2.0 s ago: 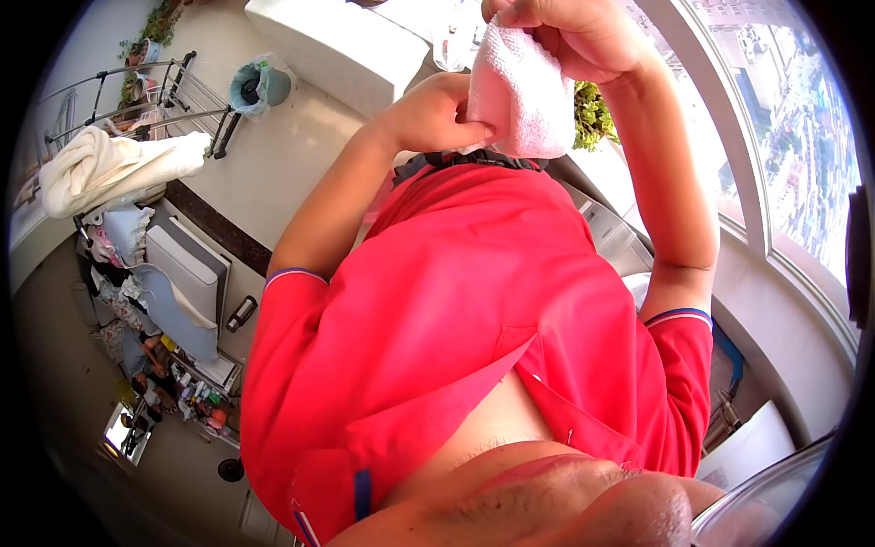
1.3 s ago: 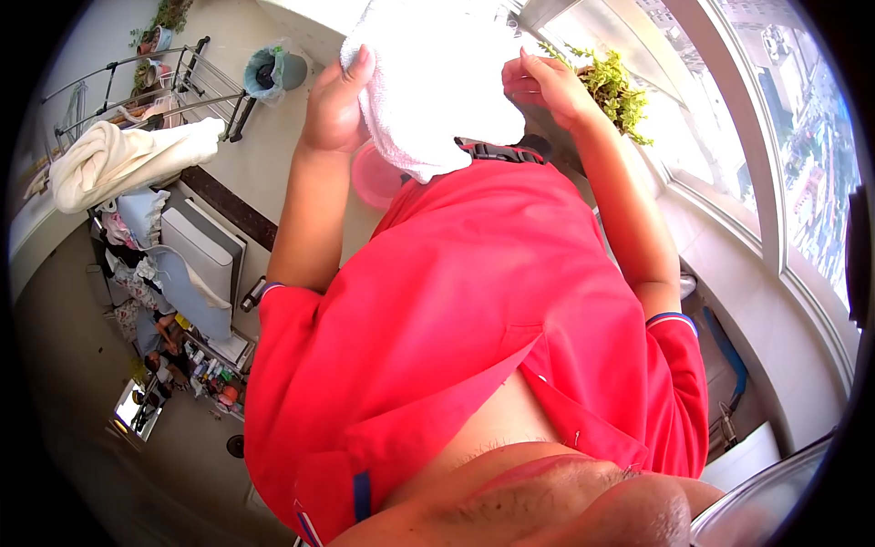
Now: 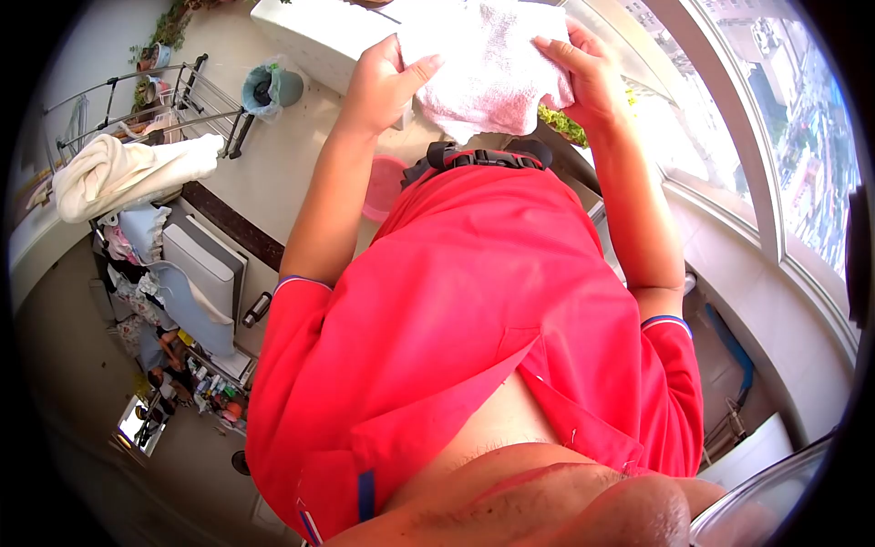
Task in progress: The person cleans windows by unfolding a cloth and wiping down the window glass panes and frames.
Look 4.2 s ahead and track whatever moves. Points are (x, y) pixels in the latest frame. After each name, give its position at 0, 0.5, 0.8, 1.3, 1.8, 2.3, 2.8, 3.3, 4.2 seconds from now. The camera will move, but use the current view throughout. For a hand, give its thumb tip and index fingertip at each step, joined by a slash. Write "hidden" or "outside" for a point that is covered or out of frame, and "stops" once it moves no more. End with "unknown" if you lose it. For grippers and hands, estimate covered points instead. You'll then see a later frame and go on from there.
white cleaning cloth: (485, 66) (487, 59) (517, 52) (598, 16) (836, 217) hidden hidden hidden hidden
left hand: (435, 55)/(439, 45) (397, 38)/(424, 11) (432, 12)/outside (626, 112)/(674, 93) unknown
right hand: (537, 35)/(525, 21) (588, 54)/(548, 35) (610, 48)/(587, 28) (601, 79)/(559, 60) (836, 241)/(849, 227) unknown

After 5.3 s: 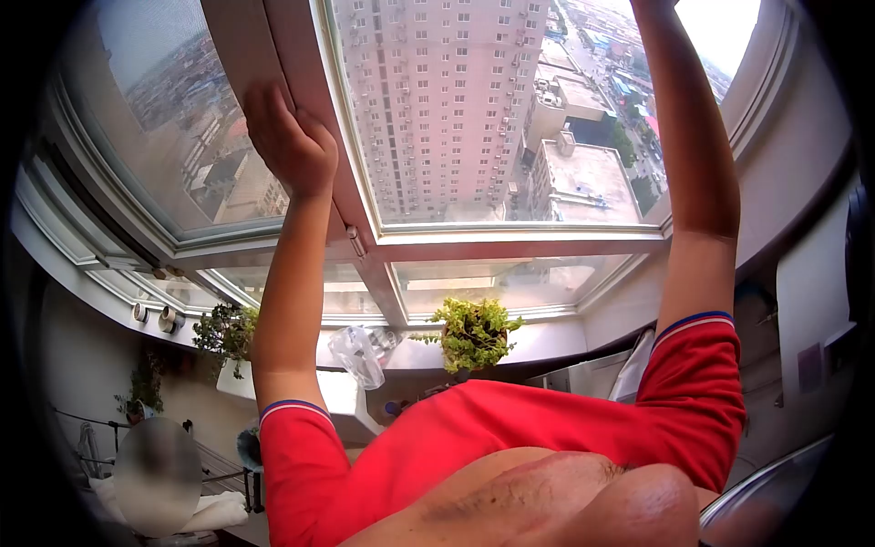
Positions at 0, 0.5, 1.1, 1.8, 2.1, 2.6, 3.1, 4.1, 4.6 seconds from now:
white cleaning cloth: (419, 161) (385, 207) (361, 102) (349, 73) (343, 58) (332, 31) (431, 124) (235, 53) (256, 49)

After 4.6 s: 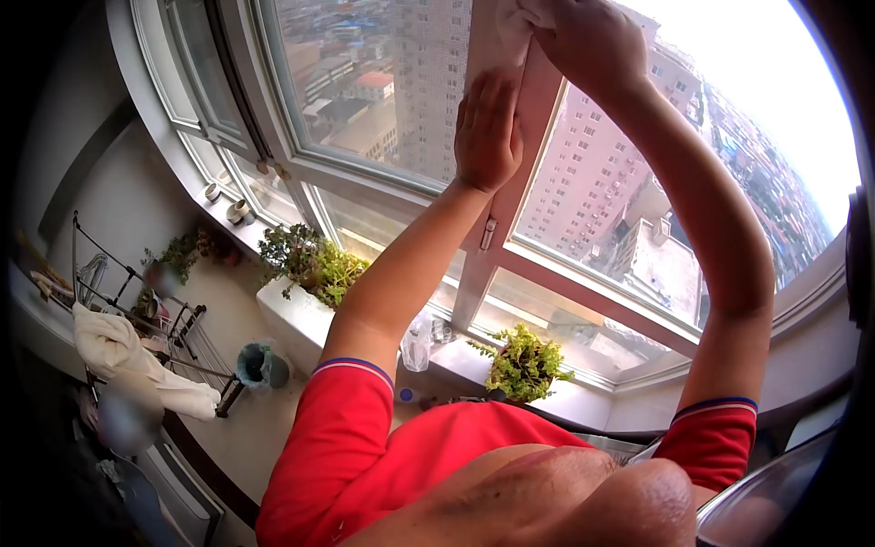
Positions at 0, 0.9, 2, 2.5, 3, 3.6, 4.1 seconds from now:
white cleaning cloth: (520, 25) hidden hidden (491, 229) (497, 159) (493, 157) (497, 164)
left hand: (515, 117)/(511, 82) (509, 136)/(508, 100) (358, 451)/(360, 451) (355, 444)/(356, 445) (358, 445)/(361, 446) (353, 440)/(354, 440) (366, 441)/(369, 442)
right hand: (546, 18)/outside outside (537, 69)/(546, 12) (500, 248)/(500, 212) (507, 181)/(516, 141) stops

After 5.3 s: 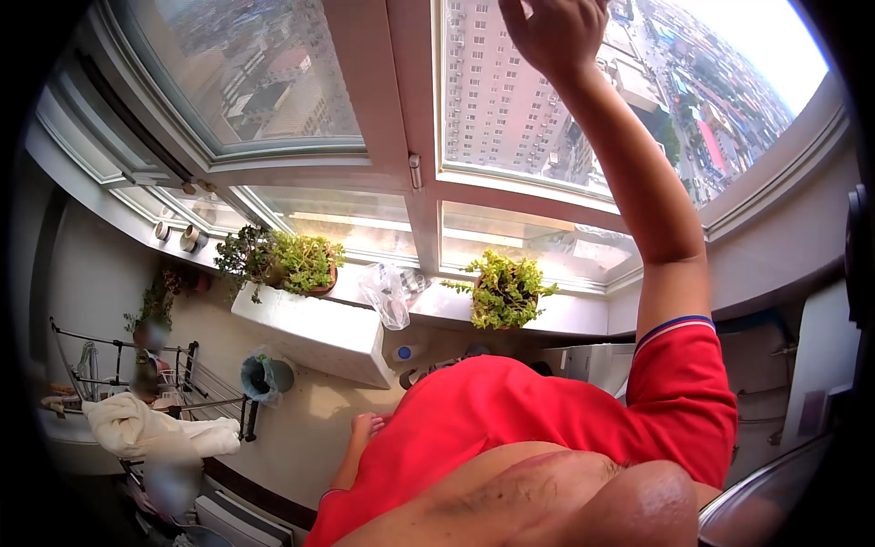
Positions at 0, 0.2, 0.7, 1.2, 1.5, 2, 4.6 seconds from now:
left hand: (374, 414)/(375, 413) (380, 415)/(381, 412) (390, 370)/(391, 368) (402, 343)/(403, 340) (408, 333)/(408, 330) (406, 318)/(405, 314) outside
right hand: outside (465, 74)/(445, 65) unknown

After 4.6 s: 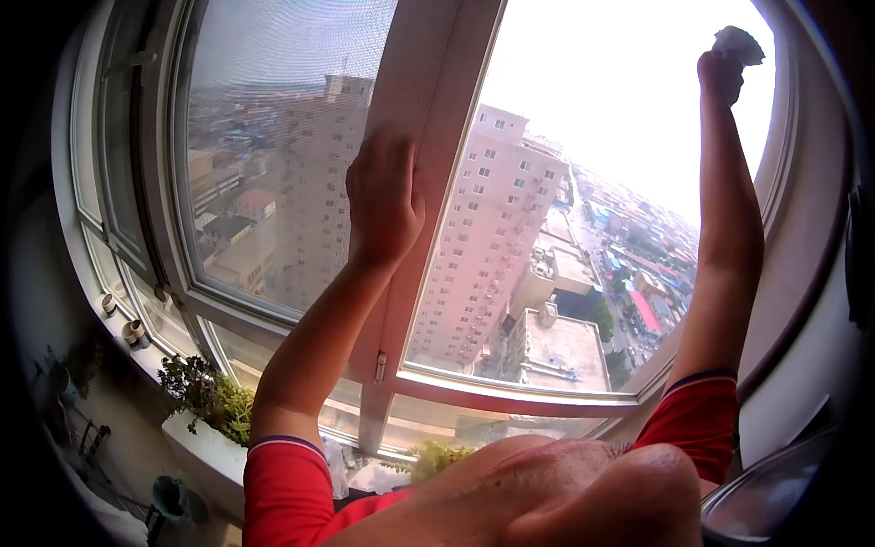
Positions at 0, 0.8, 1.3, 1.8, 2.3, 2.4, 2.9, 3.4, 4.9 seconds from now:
white cleaning cloth: (738, 46) hidden hidden hidden hidden hidden (653, 318) (543, 339) (540, 405)
right hand: (707, 44)/(725, 33) (503, 169)/(488, 137) unknown

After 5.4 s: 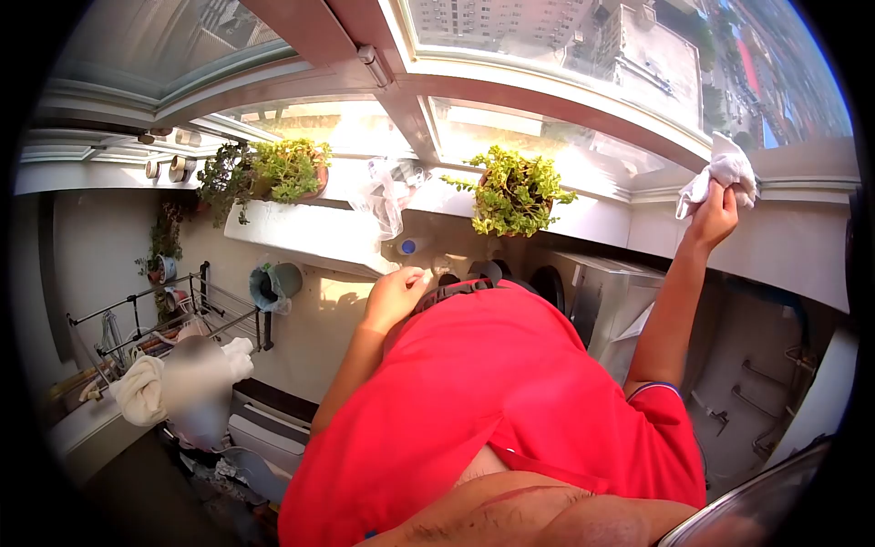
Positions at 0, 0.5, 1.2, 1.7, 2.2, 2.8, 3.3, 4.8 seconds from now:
white cleaning cloth: (720, 175) (625, 171) (556, 287) (562, 235) (546, 227) (487, 228) (593, 196) (574, 155)
potted light-green succulent: (514, 193) (514, 193) (514, 193) (515, 197) (508, 198) (449, 193) stops
left hand: (425, 279)/(421, 272) (401, 285)/(401, 280) (441, 216)/(446, 218) (461, 196)/(462, 192) (454, 206)/(456, 197) (395, 199)/(395, 186) (394, 212)/(397, 207) (415, 265)/(420, 267)
right hand: (711, 176)/(710, 165) (627, 165)/(621, 164) (563, 285)/(556, 282) (573, 223)/(572, 222) (549, 213)/(548, 213) (491, 214)/(489, 215) (595, 198)/(592, 194) (587, 156)/(585, 151)

